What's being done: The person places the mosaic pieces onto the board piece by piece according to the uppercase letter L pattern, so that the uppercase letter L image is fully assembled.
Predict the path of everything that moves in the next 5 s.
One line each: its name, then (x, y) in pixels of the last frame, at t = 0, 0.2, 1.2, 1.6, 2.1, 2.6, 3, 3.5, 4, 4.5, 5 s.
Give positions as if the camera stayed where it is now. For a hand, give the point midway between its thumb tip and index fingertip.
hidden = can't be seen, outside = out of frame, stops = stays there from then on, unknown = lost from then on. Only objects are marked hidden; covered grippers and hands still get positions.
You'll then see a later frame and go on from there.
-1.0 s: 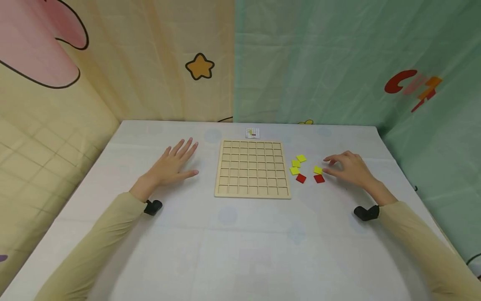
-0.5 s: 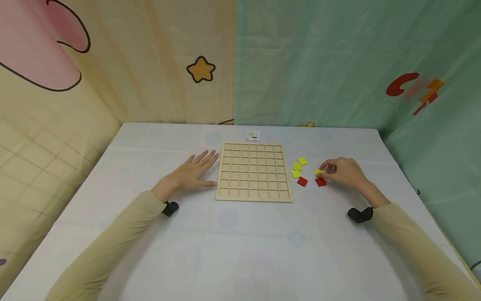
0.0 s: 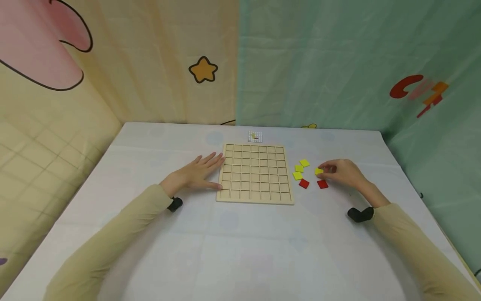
yellow square tile: (319, 171) (320, 172) (317, 169) (306, 165) (287, 157) (266, 153) (256, 150) (248, 151) stops
right hand: (319, 174) (322, 174) (321, 171) (309, 167) (289, 160) (268, 154) (257, 151) (248, 153) (247, 154) unknown

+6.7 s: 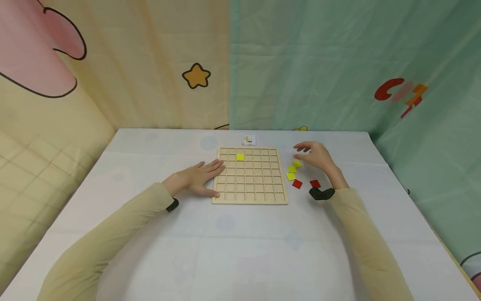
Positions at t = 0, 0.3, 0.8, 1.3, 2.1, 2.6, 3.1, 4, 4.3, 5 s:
yellow square tile: (297, 164) (297, 164) (297, 164) (297, 163) (297, 162) (294, 159) (281, 159) (252, 158) (245, 159) (241, 163)
right hand: (293, 152) (299, 157) (299, 162) (298, 163) (299, 165) (296, 161) (283, 161) (253, 159) (246, 160) (241, 163)

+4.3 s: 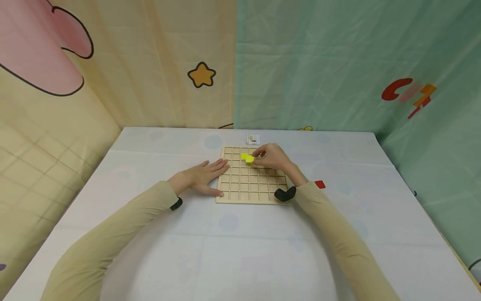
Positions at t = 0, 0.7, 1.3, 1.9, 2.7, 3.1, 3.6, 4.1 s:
right hand: (251, 160) (245, 163) (245, 163) (247, 162) (278, 154) (293, 157) (300, 167) (299, 170)

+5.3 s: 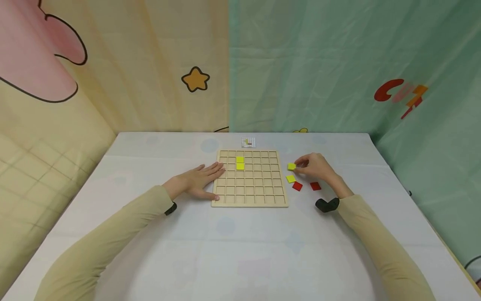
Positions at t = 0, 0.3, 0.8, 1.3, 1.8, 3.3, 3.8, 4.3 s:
yellow square tile: (292, 166) (290, 165) (281, 165) (268, 164) (253, 166) (240, 173) stops
right hand: (294, 168) (291, 167) (283, 166) (269, 167) (254, 168) (241, 174) (241, 174) (246, 171)

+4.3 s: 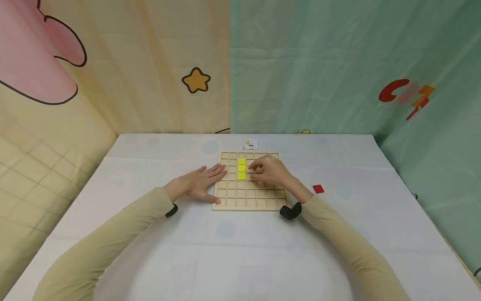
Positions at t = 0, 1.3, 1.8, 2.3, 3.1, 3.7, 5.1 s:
yellow square tile: (293, 181) (293, 181) (293, 181) (292, 178) (293, 179) (291, 172) (246, 178)
right hand: (247, 173) (295, 175) (294, 181) (292, 180) (296, 182) (294, 174) (249, 180)

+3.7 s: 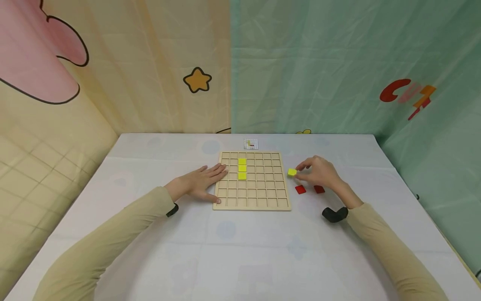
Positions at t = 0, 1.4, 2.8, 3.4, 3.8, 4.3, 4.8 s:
yellow square tile: (292, 172) (247, 178) (242, 183) stops
right hand: (295, 174) (250, 180) (244, 186) (251, 181) (267, 174) (288, 173) (301, 184)

